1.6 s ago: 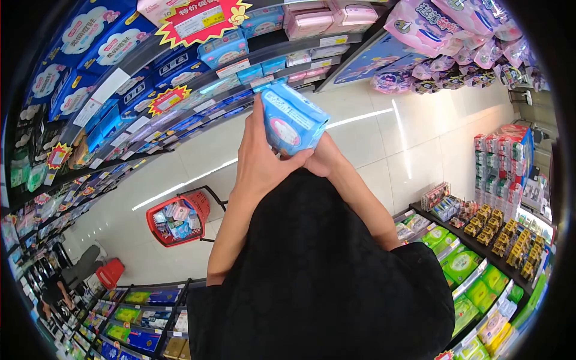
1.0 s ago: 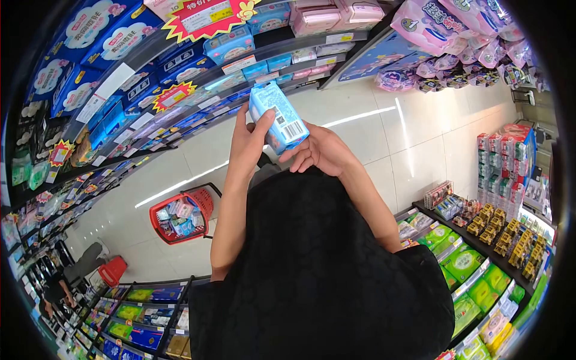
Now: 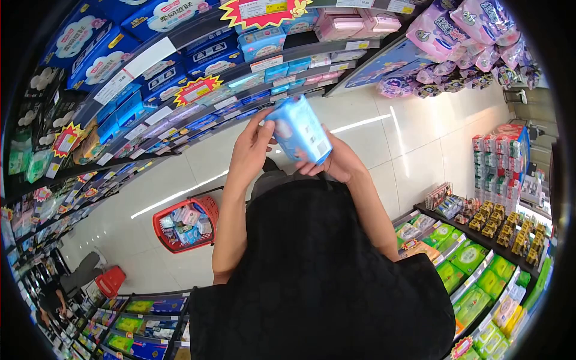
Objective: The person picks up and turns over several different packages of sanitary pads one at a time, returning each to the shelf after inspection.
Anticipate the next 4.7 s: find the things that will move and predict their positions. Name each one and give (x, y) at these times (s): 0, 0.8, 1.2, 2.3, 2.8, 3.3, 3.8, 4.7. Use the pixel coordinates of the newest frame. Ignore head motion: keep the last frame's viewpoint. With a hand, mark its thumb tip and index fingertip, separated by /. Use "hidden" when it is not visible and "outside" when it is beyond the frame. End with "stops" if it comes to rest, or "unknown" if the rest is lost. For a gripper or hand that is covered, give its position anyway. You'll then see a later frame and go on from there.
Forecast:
light blue sanitary pad pack with pink emblem: (300, 131) (325, 106) (298, 44) (309, 34) (305, 35) stops
pink and white sanitary pad pack: (380, 23) (380, 23) (380, 23) (380, 23) (381, 24) (376, 24) (374, 80) (335, 157)
left hand: (271, 122)/(273, 113) (320, 122)/(307, 90) (277, 48)/(277, 26) (295, 40)/(294, 25) (356, 35)/(356, 16) (337, 31)/(345, 13) (364, 67)/(350, 56) (331, 177)/(309, 146)
right hand: (323, 125)/(298, 137) (344, 112)/(337, 80) (323, 42)/(314, 30) (336, 42)/(332, 28) (400, 22)/(386, 30) (386, 16)/(379, 20) (393, 90)/(388, 83) (372, 144)/(362, 128)

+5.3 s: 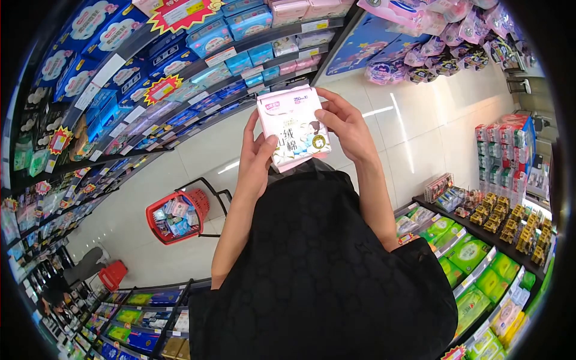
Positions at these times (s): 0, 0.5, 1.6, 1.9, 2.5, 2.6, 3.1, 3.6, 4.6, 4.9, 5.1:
pink and white sanitary pad pack: (293, 127) (303, 129) (272, 144) (254, 141) (244, 144) (239, 141) (249, 127) (291, 78) (325, 1) outside outside
left hand: (271, 134)/(261, 114) (263, 121)/(287, 131) (248, 137)/(268, 133) (237, 144)/(240, 132) (219, 142)/(220, 129) (216, 138)/(222, 125) (218, 110)/(226, 117) (265, 65)/(265, 67) (322, 2)/outside (322, 6)/outside (321, 3)/outside
right hand: (317, 113)/(314, 92) (318, 104)/(304, 128) (297, 118)/(284, 118) (275, 134)/(271, 123) (274, 132)/(259, 126) (274, 135)/(252, 137) (281, 126)/(254, 134) (309, 84)/(286, 88) outside/(336, 2) outside outside

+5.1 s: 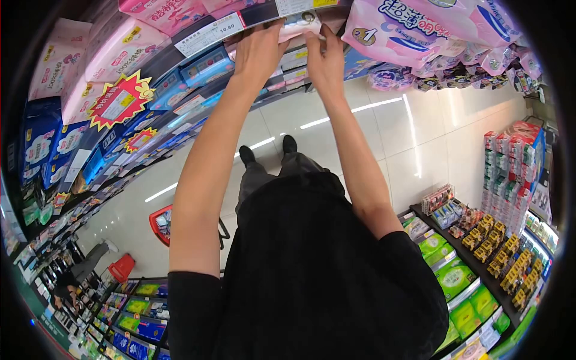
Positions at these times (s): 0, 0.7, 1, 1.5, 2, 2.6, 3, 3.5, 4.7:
sky blue sanitary pad pack with pink print: hidden hidden hidden hidden hidden (234, 88) (234, 88) hidden (216, 179)
left hand: (290, 40)/(283, 17) (222, 169)/(205, 154) (209, 211)/(199, 208) (209, 228)/(204, 220) (212, 239)/(210, 234) (219, 238)/(217, 234) (207, 231)/(206, 227) (225, 230)/(220, 225) (212, 233)/(195, 212)
right hand: (308, 34)/(323, 25) (302, 105)/(301, 98) (299, 136)/(297, 132) (276, 176)/(276, 169) (289, 220)/(292, 216) (283, 218)/(286, 213) (280, 172)/(284, 166) (240, 93)/(237, 78) (228, 197)/(230, 161)

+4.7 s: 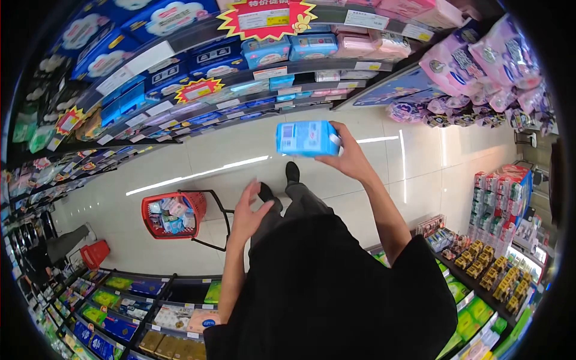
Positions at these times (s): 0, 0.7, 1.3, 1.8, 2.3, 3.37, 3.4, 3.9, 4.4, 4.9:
sky blue sanitary pad pack with pink print: (308, 139) (286, 232) (305, 204) (309, 207) (308, 205) (303, 225) (303, 227) (269, 230) (278, 222) (317, 118)
left hand: (272, 204)/(254, 179) (275, 248)/(263, 210) (280, 204)/(293, 212) (267, 201)/(301, 204) (313, 230)/(283, 198) (289, 245)/(269, 211) (289, 246)/(273, 213) (253, 234)/(243, 200) (263, 190)/(282, 197) (286, 120)/(293, 121)
right hand: (318, 159)/(327, 126) (315, 230)/(315, 191) (343, 189)/(339, 213) (329, 207)/(325, 197) (343, 186)/(323, 165) (312, 233)/(317, 186) (312, 234)/(317, 188) (298, 232)/(305, 193) (300, 237)/(284, 209) (329, 130)/(329, 103)

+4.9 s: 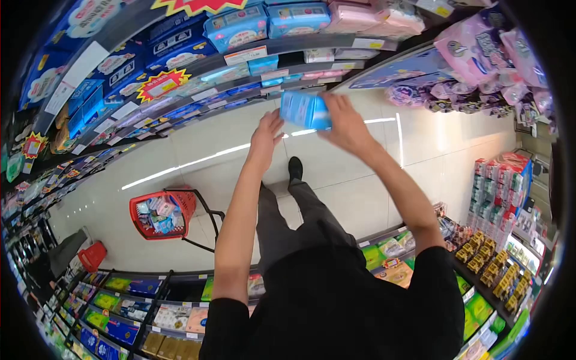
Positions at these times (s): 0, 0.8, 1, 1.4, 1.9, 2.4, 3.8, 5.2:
sky blue sanitary pad pack with pink print: (306, 110) (289, 62) (287, 61) (286, 60) (286, 60) (286, 60) hidden hidden
bright blue sanitary pad pack with white label: hidden hidden hidden hidden (96, 108) (96, 108) (96, 108) (96, 178)
red wheeled shopping basket: (161, 214) (161, 214) (161, 214) (161, 214) (157, 216) (141, 220) (135, 222) (125, 227)
left hand: (267, 113)/(278, 112) (253, 146)/(242, 134) (237, 177)/(222, 167) (235, 227)/(217, 221) (223, 225)/(219, 231) (189, 226)/(188, 233) (182, 234)/(182, 236) (69, 199)/(70, 168)
right hand: (321, 123)/(321, 89) (297, 63)/(296, 48) (297, 61)/(294, 51) (298, 63)/(291, 50) (340, 200)/(345, 194) (299, 240)/(307, 234) (198, 143)/(200, 130) (72, 202)/(75, 168)

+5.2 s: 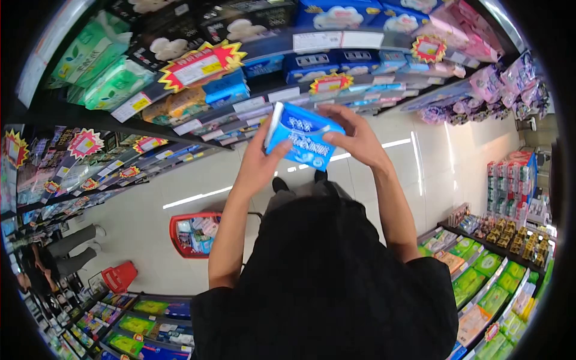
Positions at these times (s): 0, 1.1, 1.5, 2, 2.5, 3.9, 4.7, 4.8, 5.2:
bright blue sanitary pad pack with white label: (303, 136) (338, 150) (335, 154) (326, 152) (322, 169) (323, 153) (325, 164) (322, 158) (299, 130)
left hand: (291, 141)/(275, 114) (333, 149)/(328, 141) (326, 153)/(326, 154) (297, 141)/(322, 133) (318, 150)/(350, 150) (289, 151)/(305, 180) (301, 182)/(293, 177) (293, 180)/(288, 182) (271, 149)/(270, 131)
right hand: (325, 137)/(319, 110) (380, 132)/(365, 142) (374, 141)/(357, 146) (368, 174)/(369, 161) (338, 217)/(325, 211) (356, 141)/(346, 152) (345, 176)/(345, 136) (347, 171)/(347, 145) (315, 145)/(314, 108)

